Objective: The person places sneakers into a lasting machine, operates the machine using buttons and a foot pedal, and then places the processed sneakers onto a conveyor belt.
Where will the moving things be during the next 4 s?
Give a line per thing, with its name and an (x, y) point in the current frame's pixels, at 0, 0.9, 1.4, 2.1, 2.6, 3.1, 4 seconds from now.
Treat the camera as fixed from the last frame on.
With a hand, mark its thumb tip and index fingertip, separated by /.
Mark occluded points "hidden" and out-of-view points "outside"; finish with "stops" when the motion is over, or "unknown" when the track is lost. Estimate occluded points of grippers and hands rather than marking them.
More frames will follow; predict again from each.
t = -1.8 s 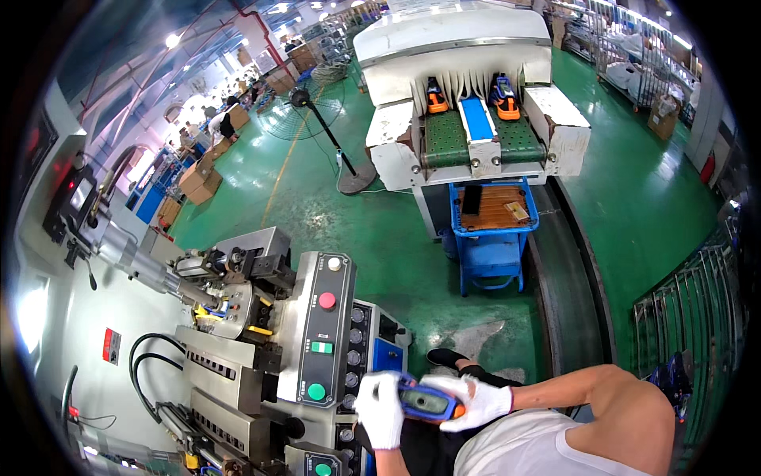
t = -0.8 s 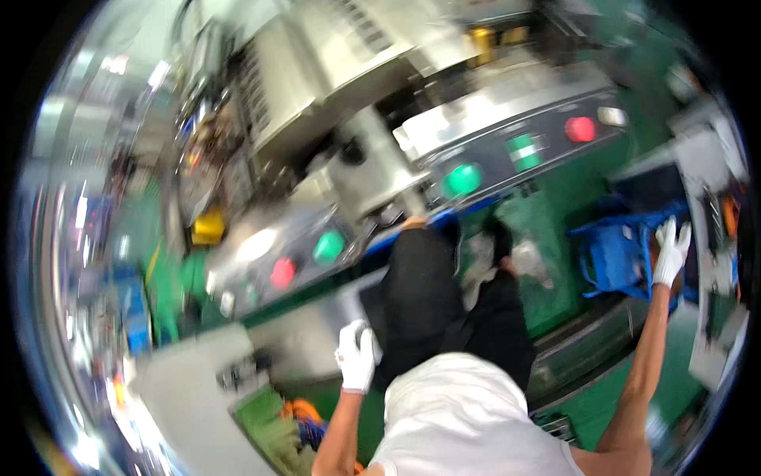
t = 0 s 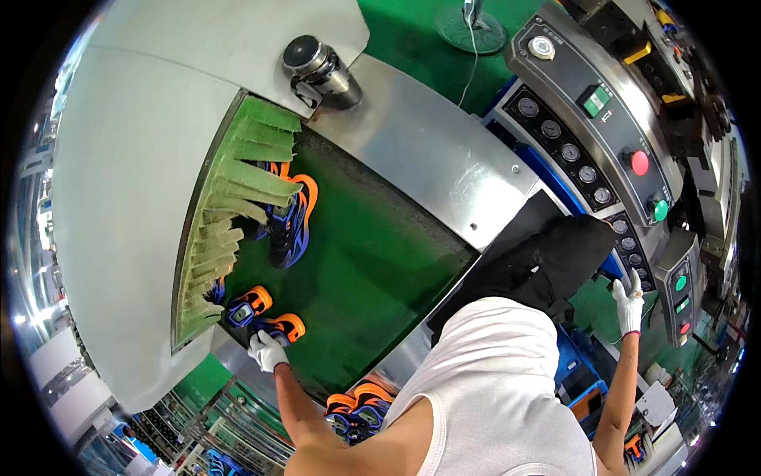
blue, black and orange sneaker: (278, 330) (622, 255) (622, 359) (634, 347) (723, 276) (708, 207) (738, 242)
blue, black and orange sneaker: (736, 249) (736, 249) (736, 249) (732, 253) (603, 276) (576, 250) (584, 269)
left hand: (259, 327)/(256, 333) (577, 250)/(587, 244) (718, 263)/(729, 236) unknown
right hand: (618, 283)/(632, 268) (564, 258)/(577, 245) (598, 360)/(597, 349) (601, 351)/(606, 341) (722, 296)/(713, 298) (713, 207)/(716, 212) (634, 260)/(661, 263)

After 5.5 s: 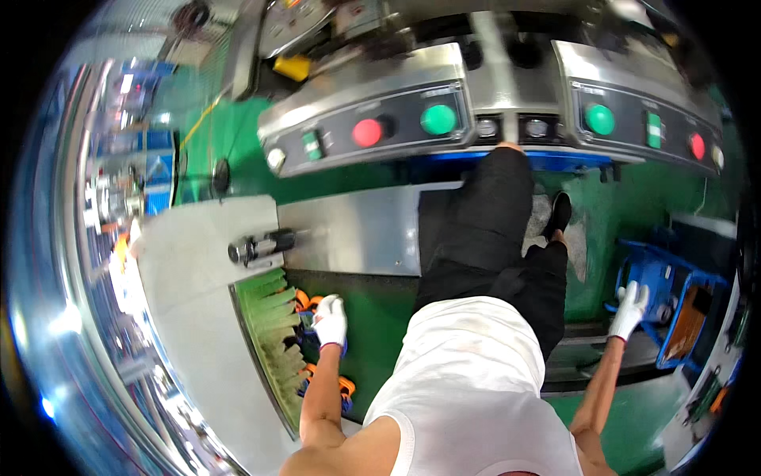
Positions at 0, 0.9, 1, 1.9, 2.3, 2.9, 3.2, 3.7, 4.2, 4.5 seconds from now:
blue, black and orange sneaker: (321, 324) (333, 291) (346, 258) (520, 216) (512, 169) (355, 7) (364, 5) (326, 6) (326, 6) hidden
blue, black and orange sneaker: hidden (312, 8) (312, 8) (331, 29) (260, 42) (329, 245) (325, 240) (340, 249) (499, 255) (687, 342)
left hand: (338, 301)/(335, 299) (344, 295)/(336, 287) (361, 270)/(355, 258) outside (242, 63)/(219, 55) (349, 263)/(334, 253) (349, 259)/(335, 249) (345, 247)/(344, 240) (490, 218)/(490, 206) (643, 375)/(686, 360)
right hand: (636, 288)/(644, 284) (380, 299)/(360, 261) (379, 274)/(362, 244) (535, 274)/(532, 213) (522, 212)/(527, 162) outside (353, 2)/outside (427, 156)/(418, 112) (469, 300)/(504, 235) (658, 337)/(684, 329)

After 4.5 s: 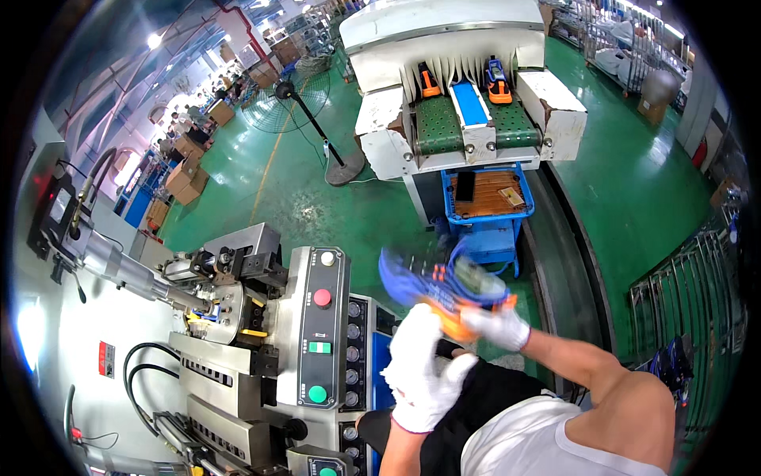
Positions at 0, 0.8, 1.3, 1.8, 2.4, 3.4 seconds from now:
blue, black and orange sneaker: (210, 312) (210, 312) (210, 312) (210, 312) (210, 312) (229, 323)
blue, black and orange sneaker: (446, 292) (424, 121) (424, 121) (424, 121) (424, 121) hidden
blue, black and orange sneaker: hidden hidden (625, 474) outside outside (428, 353)
left hand: (466, 353)/(437, 321) outside outside outside outside (204, 318)/(197, 314)
right hand: (458, 315)/(451, 278) (430, 189)/(438, 171) (400, 362)/(381, 348) (371, 401)/(346, 398) outside (421, 352)/(415, 332)

